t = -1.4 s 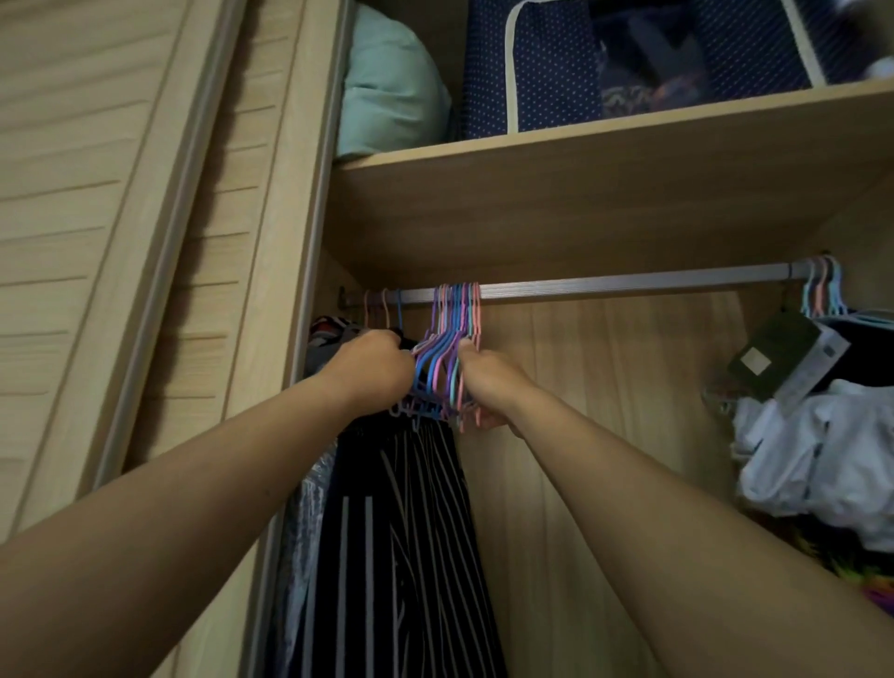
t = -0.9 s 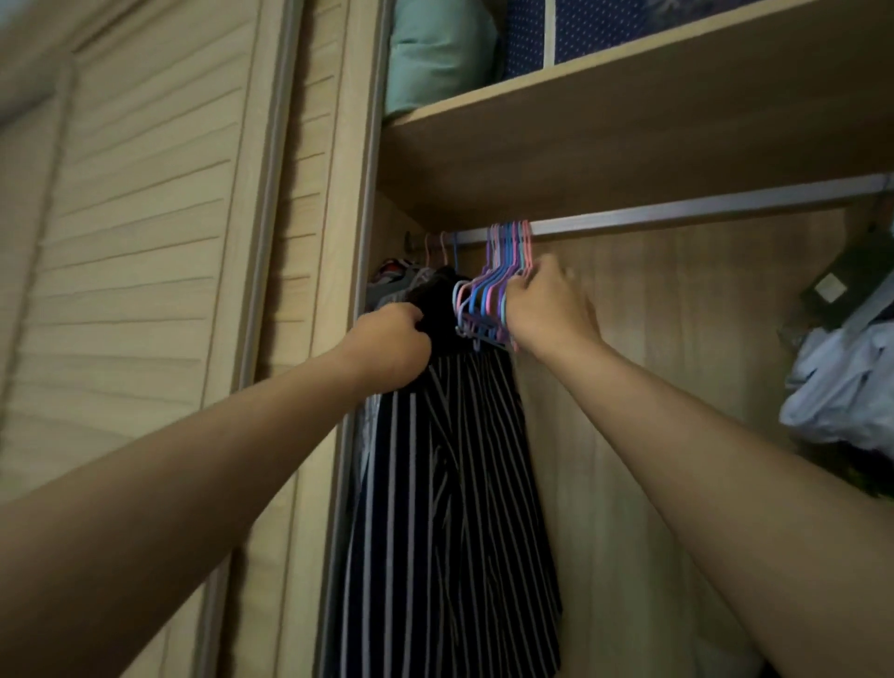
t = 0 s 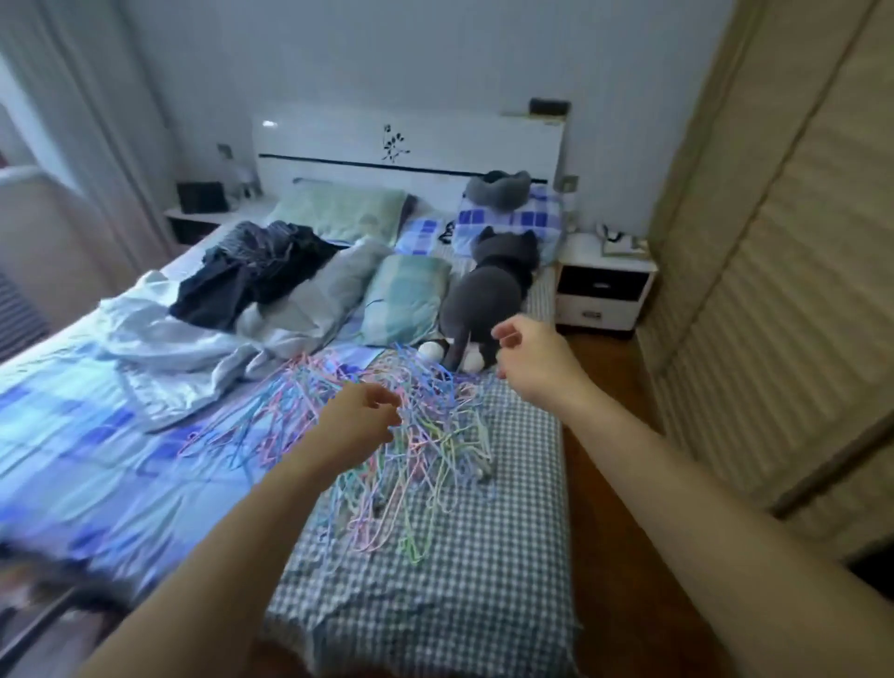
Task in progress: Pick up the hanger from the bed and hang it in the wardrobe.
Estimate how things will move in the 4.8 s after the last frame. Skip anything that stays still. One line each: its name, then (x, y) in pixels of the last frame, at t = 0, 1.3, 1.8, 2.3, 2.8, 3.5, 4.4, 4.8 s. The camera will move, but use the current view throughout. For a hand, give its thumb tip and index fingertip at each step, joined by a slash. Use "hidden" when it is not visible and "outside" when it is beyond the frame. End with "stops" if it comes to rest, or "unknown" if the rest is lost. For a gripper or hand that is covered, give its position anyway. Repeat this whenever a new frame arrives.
blue hanger: hidden (412, 361) (415, 351) (321, 355) (246, 380) (257, 381) (367, 320) (515, 401)
purple hanger: hidden hidden hidden (420, 344) (412, 351) (411, 345) (419, 345) (587, 515)
left hand: (391, 420)/(403, 413) (263, 409)/(271, 411) (310, 386)/(318, 390) (361, 353)/(345, 387) (260, 412)/(257, 419) (269, 410)/(271, 415) (319, 345)/(332, 354) (443, 404)/(456, 426)
right hand: (504, 354)/(491, 344) (432, 405)/(442, 405) (435, 369)/(433, 388) (340, 402)/(340, 395) (426, 399)/(426, 399) (431, 375)/(431, 380) (416, 418)/(391, 412) (559, 667)/(541, 625)

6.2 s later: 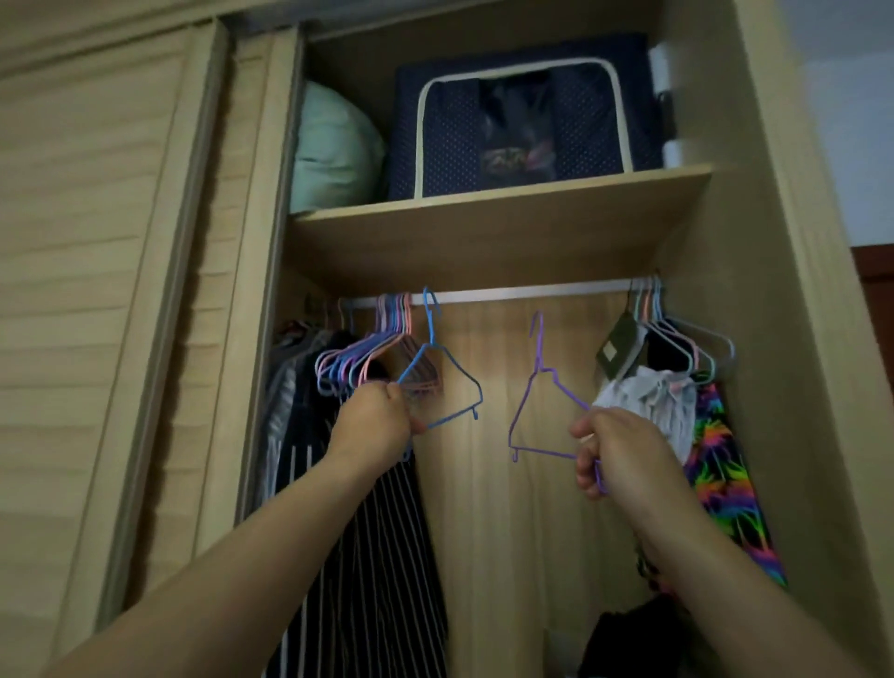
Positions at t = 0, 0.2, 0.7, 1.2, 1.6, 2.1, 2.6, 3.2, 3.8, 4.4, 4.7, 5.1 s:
blue hanger: (436, 380) (426, 375) (407, 366) (395, 359) (389, 355) hidden hidden hidden hidden hidden hidden hidden
purple hanger: (549, 412) (540, 408) (509, 395) (469, 333) (412, 344) hidden hidden hidden hidden hidden hidden hidden
right hand: (589, 429)/(574, 433) (571, 422)/(558, 427) (533, 397)/(523, 405) (467, 327)/(463, 345) (399, 344)/(398, 366) (388, 341)/(395, 368) (346, 458)/(359, 470) unknown

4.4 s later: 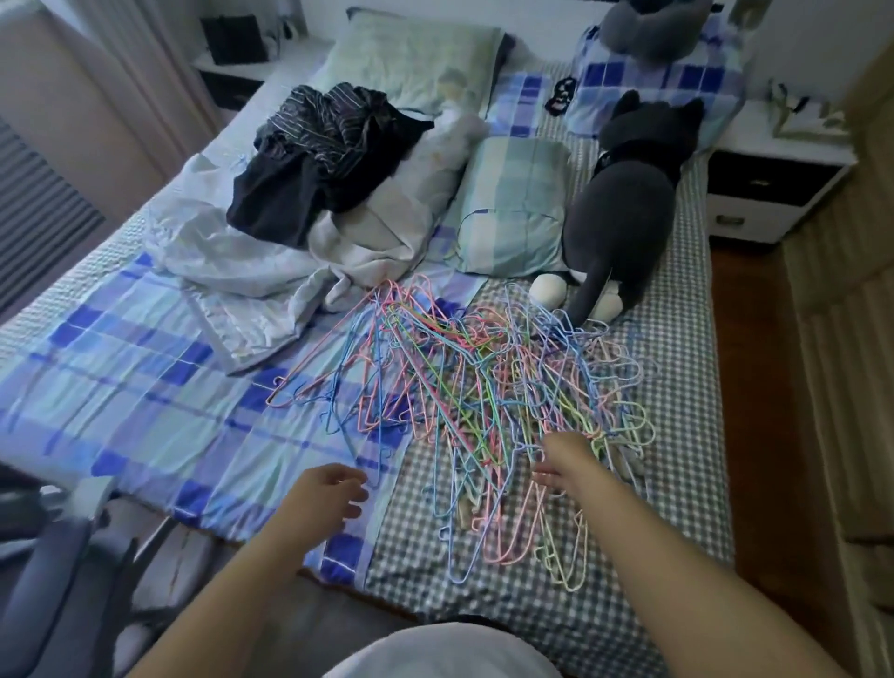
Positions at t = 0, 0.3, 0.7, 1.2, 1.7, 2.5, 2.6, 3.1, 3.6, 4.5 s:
pale lavender hanger: hidden (522, 353) (570, 329) (449, 346) (391, 344) (418, 339) (420, 339) (409, 340) (397, 342) (399, 343)
blue hanger: hidden hidden hidden (623, 350) (625, 351) (640, 366) (669, 364) (698, 357) (712, 357) (695, 382)
left hand: (352, 489)/(364, 490) (373, 446)/(383, 447) (412, 406)/(421, 412) (450, 401)/(438, 401) (385, 428)/(384, 429) (405, 428)/(408, 427) (408, 425)/(409, 426) (400, 427)/(403, 430) stops
right hand: (545, 443)/(543, 442) (541, 414)/(540, 415) (559, 398)/(554, 398) (437, 450)/(431, 449) (607, 442)/(607, 422) (643, 429)/(643, 474) (666, 435)/(660, 477) (692, 431)/(663, 458) (694, 427)/(645, 439) (680, 429)/(634, 447)

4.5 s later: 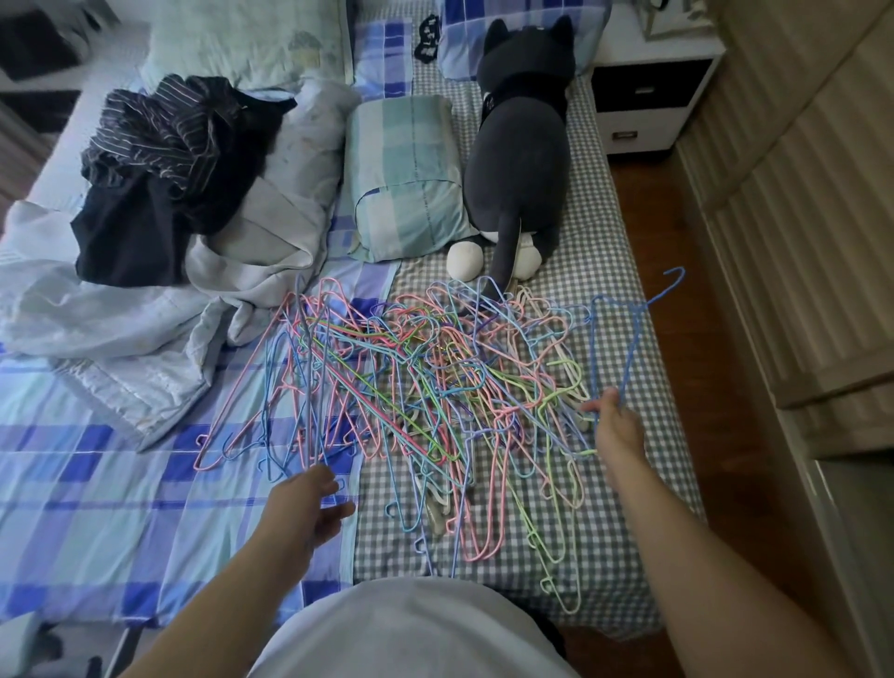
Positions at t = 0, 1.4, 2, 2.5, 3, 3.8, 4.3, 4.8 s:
pale lavender hanger: (307, 377) (268, 368) (434, 279) hidden hidden hidden hidden hidden
blue hanger: (617, 343) (603, 382) (843, 442) hidden hidden hidden hidden hidden
left hand: (329, 473)/(332, 471) (287, 458)/(301, 467) (431, 372)/(438, 383) unknown
right hand: (617, 383)/(580, 411) (612, 417)/(592, 422) (857, 513)/(798, 525) unknown

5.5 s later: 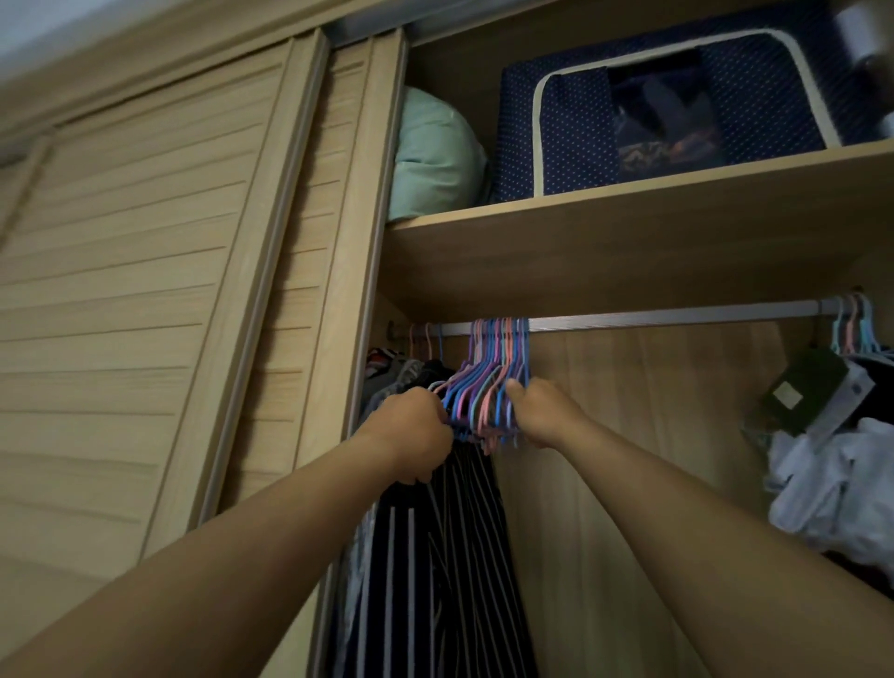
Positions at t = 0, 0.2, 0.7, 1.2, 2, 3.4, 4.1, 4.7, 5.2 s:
bunch of colorful hangers: (486, 384) (484, 386) (556, 400) (556, 400) hidden hidden hidden hidden hidden
blue hanger: (520, 384) (521, 386) (600, 405) hidden hidden hidden hidden hidden hidden
left hand: (437, 426)/(442, 437) (421, 439)/(427, 453) (432, 557)/(444, 595) unknown
right hand: (514, 381)/(515, 405) (528, 379)/(532, 400) (543, 507)/(547, 490) unknown

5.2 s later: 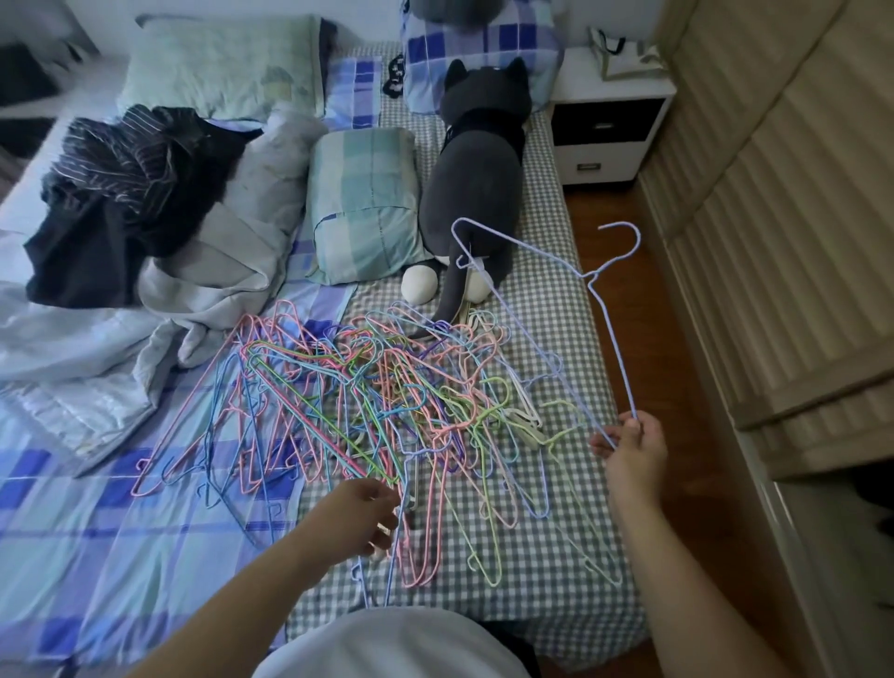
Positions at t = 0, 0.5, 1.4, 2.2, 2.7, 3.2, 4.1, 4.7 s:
pale lavender hanger: (559, 308) (563, 210) (362, 268) (356, 286) (314, 320) (302, 328) (294, 330) (293, 330)
light green hanger: (559, 482) (635, 390) (593, 454) (588, 436) (630, 471) (639, 467) (635, 383) (669, 361)
left hand: (393, 498)/(396, 510) (455, 425)/(468, 429) (431, 411)/(430, 363) (385, 366)/(419, 374) (353, 407)/(368, 413) (342, 415)/(361, 419) (335, 412)/(351, 422) (334, 412)/(350, 418)
right hand: (633, 421)/(620, 414) (656, 354)/(636, 349) (521, 451)/(506, 422) (523, 434)/(502, 424) (605, 424)/(598, 419) (642, 420)/(630, 418) (571, 386)/(552, 371) (605, 343)/(593, 333)

